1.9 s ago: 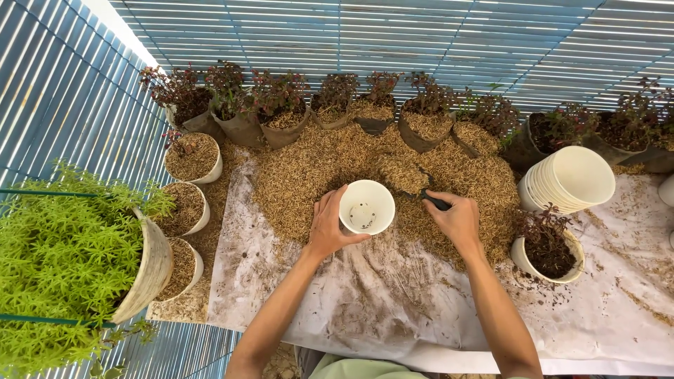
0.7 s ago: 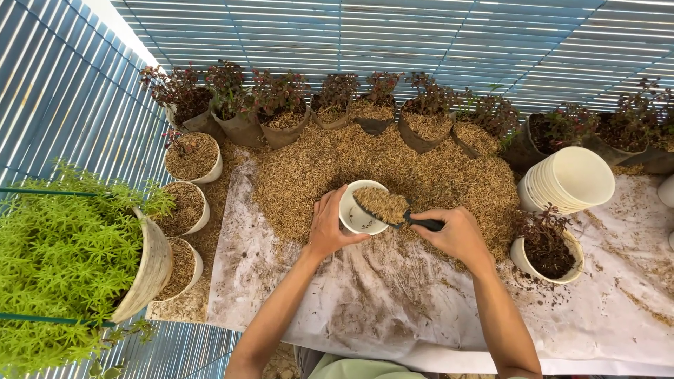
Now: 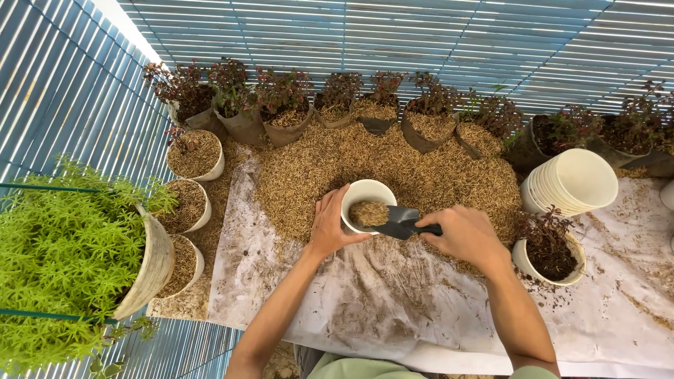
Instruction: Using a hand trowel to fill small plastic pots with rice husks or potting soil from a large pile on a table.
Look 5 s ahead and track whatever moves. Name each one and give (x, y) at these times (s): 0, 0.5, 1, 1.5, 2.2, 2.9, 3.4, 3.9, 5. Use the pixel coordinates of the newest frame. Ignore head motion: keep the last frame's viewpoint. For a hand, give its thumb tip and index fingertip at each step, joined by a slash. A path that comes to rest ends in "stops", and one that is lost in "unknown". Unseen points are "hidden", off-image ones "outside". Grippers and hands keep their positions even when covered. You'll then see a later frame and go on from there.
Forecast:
black hand trowel: (396, 222) (417, 212) (400, 195) (432, 172) (397, 185) (374, 192) (373, 192) (379, 193) (394, 198)
left hand: (372, 238)/(349, 186) (373, 236)/(348, 186) (372, 236)/(349, 186) (372, 237)/(348, 186) (372, 237)/(348, 185) (372, 237)/(349, 186) (352, 195)/(365, 175) (361, 190)/(380, 173) (360, 187)/(379, 177)
right hand: (427, 239)/(421, 232) (451, 231)/(437, 200) (396, 224)/(406, 193) (415, 184)/(422, 167) (403, 174)/(399, 170) (376, 181)/(377, 176) (386, 179)/(378, 177) (396, 182)/(387, 180) (412, 185)/(397, 177)

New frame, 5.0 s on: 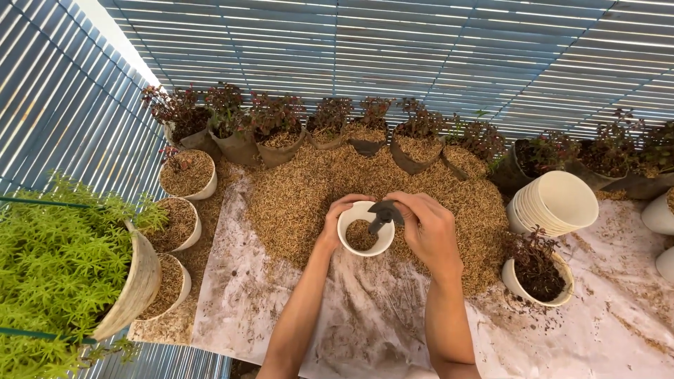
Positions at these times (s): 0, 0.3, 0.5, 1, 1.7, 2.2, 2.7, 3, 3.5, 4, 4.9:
black hand trowel: (383, 215) (379, 217) (373, 226) (363, 219) (375, 225) (371, 216) (371, 217) (371, 216) (360, 222) (369, 219) (375, 218)
right hand: (401, 202)/(386, 195) (395, 207)/(381, 202) (382, 216)/(368, 209) (379, 209)/(364, 206) (397, 216)/(380, 214) (393, 209)/(376, 204) (389, 204)/(374, 195) (388, 202)/(372, 193) (379, 211)/(369, 210) (384, 207)/(375, 206) (388, 205)/(381, 205)

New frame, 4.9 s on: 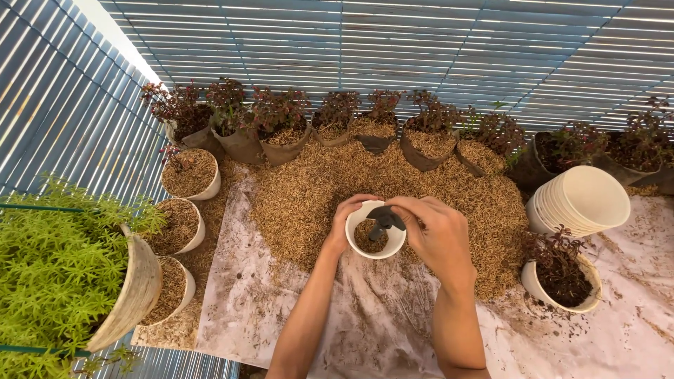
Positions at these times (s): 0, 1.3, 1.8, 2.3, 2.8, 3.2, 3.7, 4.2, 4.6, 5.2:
small white plastic pot: (375, 230) (375, 229) (375, 230) (370, 240) (370, 244) (375, 237) (381, 230) stops
black hand trowel: (383, 220) (381, 222) (387, 224) (329, 267) (337, 280) (345, 268) (357, 252) (383, 204) (392, 215) (397, 207)
left hand: (361, 205)/(377, 196) (363, 205)/(380, 196) (363, 207)/(378, 198) (357, 202)/(372, 191) (359, 238)/(364, 216) (347, 209)/(369, 197) (370, 207)/(384, 205) (395, 216)/(381, 172) (389, 224)/(391, 223) (382, 267)/(378, 199)
right hand: (397, 207)/(390, 206) (396, 212)/(385, 205) (404, 218)/(386, 212) (338, 263)/(322, 249) (343, 269)/(321, 272) (347, 251)/(325, 257) (365, 236)/(331, 234) (386, 217)/(377, 173) (380, 221)/(381, 210) (392, 197)/(400, 184)

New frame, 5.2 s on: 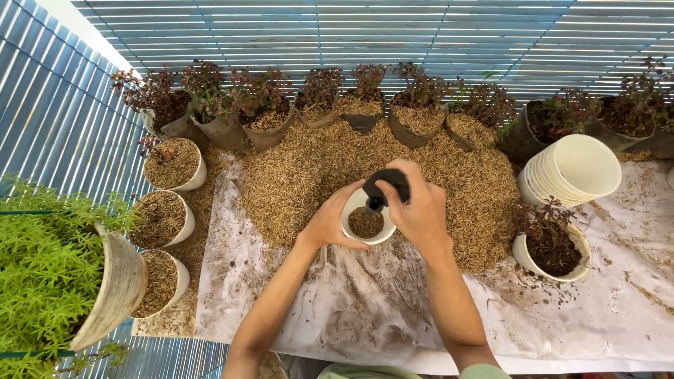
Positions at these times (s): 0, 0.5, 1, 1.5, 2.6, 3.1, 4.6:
black hand trowel: (382, 189) (374, 188) (377, 185) (366, 200) (386, 200) (379, 204) (374, 207)
right hand: (377, 180)/(385, 166) (380, 179)/(377, 171) (386, 174)/(381, 167) (379, 184)/(366, 179) (395, 185)/(390, 178) (387, 190)/(383, 185) (382, 193)/(379, 188)

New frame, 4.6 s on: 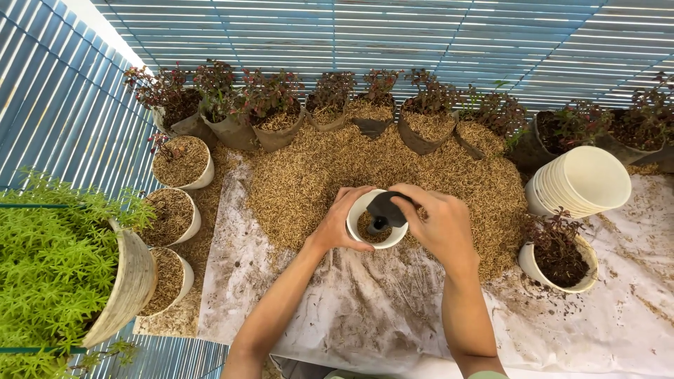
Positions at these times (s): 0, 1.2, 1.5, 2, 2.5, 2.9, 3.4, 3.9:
small white plastic pot: (377, 219) (376, 222) (377, 231) (376, 236) stops
black hand trowel: (385, 212) (441, 166) (416, 165) (396, 193) (403, 195) (402, 192) (397, 178) (407, 175)
left hand: (377, 251)/(374, 188) (377, 255)/(371, 192) (373, 263)/(374, 201) (371, 269)/(373, 208) stops
right hand: (394, 199)/(391, 193) (418, 164)/(406, 182) (423, 193)/(415, 169) (407, 220)/(399, 199) (411, 212)/(405, 195) (413, 214)/(414, 202) (403, 202)/(403, 187) (405, 197)/(412, 188)

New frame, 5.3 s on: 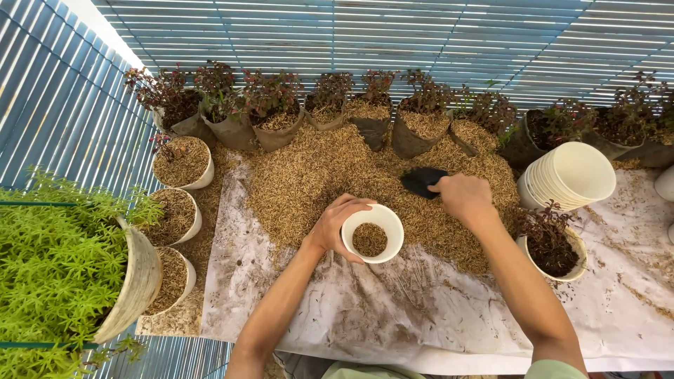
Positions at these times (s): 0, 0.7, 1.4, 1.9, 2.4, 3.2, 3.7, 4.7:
black hand trowel: (425, 182) (398, 172) (413, 165) (398, 230) (402, 187) (422, 244) (409, 193) (393, 205)
left hand: (366, 265)/(373, 209) (367, 266)/(374, 209) (368, 263)/(370, 202) (370, 260)/(364, 193) (364, 263)/(367, 202) (359, 262)/(362, 201) (357, 267)/(363, 204) (362, 269)/(369, 206)
right hand: (443, 206)/(438, 194) (409, 191)/(398, 189) (430, 187)/(416, 177) (429, 240)/(413, 242) (413, 205)/(400, 192) (448, 253)/(434, 247) (425, 209)/(414, 197) (402, 215)/(393, 205)

